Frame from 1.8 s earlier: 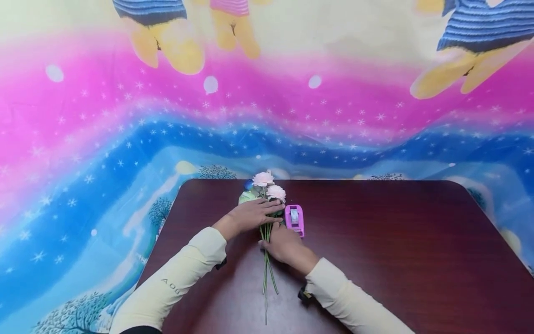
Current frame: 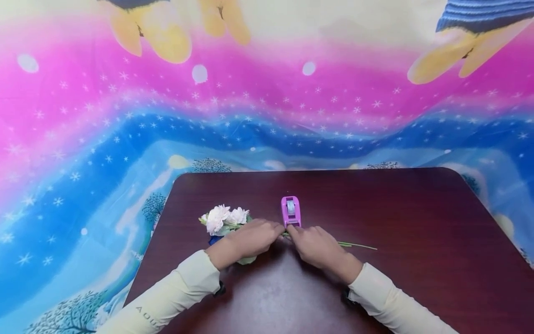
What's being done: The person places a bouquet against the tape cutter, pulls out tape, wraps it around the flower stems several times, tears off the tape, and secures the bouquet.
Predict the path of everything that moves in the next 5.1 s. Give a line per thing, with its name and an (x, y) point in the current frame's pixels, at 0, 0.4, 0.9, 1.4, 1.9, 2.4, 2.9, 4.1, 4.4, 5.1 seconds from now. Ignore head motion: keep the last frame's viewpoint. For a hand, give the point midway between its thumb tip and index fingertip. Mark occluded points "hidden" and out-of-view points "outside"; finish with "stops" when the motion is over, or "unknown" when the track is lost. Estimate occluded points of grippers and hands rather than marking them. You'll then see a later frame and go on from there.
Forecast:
left hand: (281, 237) (278, 238) (285, 233) (282, 236) (284, 232) (286, 229) (288, 231) (288, 224) stops
right hand: (294, 238) (297, 238) (306, 237) (304, 221) (296, 222) (295, 218) (298, 219) (298, 219) (299, 224) (302, 237)

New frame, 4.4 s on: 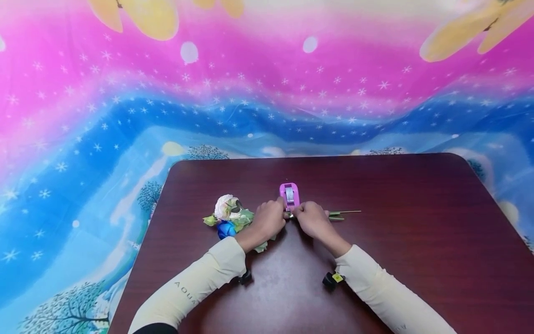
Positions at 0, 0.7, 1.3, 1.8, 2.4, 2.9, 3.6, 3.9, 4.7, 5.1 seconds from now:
bouquet of artificial flowers: (244, 220) (244, 219) (243, 223) (242, 223) (246, 230) stops
left hand: (287, 214) (286, 216) (289, 224) (292, 222) stops
right hand: (298, 215) (302, 228) (301, 229) (299, 230) (298, 222) (298, 219) (298, 213) (302, 214) (299, 211) (296, 214)

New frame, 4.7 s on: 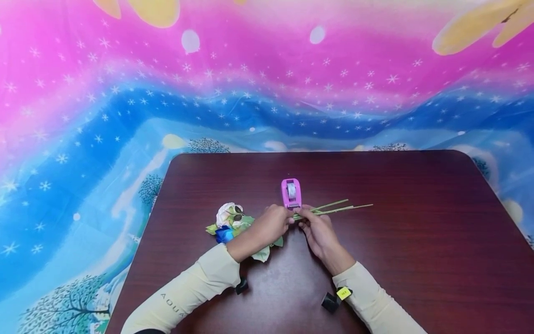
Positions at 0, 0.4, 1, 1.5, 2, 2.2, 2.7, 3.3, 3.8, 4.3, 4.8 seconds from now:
bouquet of artificial flowers: (246, 227) (246, 227) (242, 221) (238, 212) (242, 209) (241, 211) (244, 213) (243, 208) (244, 214) stops
left hand: (297, 221) (297, 222) (292, 219) (286, 212) (288, 212) (287, 211) (293, 211) stops
right hand: (301, 208) (298, 211) (297, 212) (310, 201) (302, 219) (303, 216) (309, 210) (307, 209) (306, 215) (303, 210) (304, 210)

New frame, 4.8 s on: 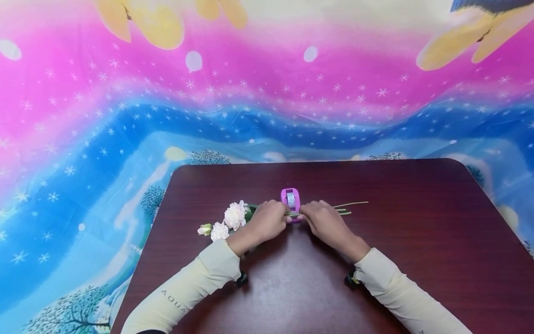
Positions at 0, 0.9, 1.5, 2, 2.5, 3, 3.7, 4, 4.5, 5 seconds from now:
right hand: (303, 217) (304, 218) (305, 215) (301, 212) (303, 212) (304, 215) (316, 217) (315, 217) (313, 217) (302, 221)

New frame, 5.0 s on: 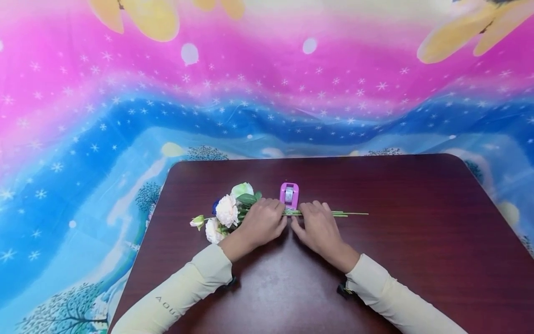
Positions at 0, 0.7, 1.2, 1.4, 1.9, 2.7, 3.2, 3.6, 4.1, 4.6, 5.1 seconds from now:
bouquet of artificial flowers: (242, 212) (242, 212) (242, 203) (243, 200) (246, 196) (243, 218) (241, 205) (239, 217) (243, 220) (243, 213) (245, 215)
left hand: (286, 215) (283, 217) (283, 213) (281, 212) (281, 208) (279, 223) (281, 215) (282, 217) (284, 215) (281, 216) (287, 218)

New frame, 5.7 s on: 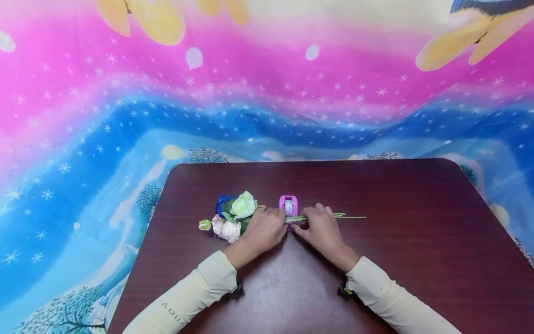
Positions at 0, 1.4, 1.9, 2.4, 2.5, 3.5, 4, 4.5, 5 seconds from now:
right hand: (301, 227) (304, 219) (302, 220) (301, 216) (301, 215) (300, 217) (300, 212) (299, 214) (300, 216)

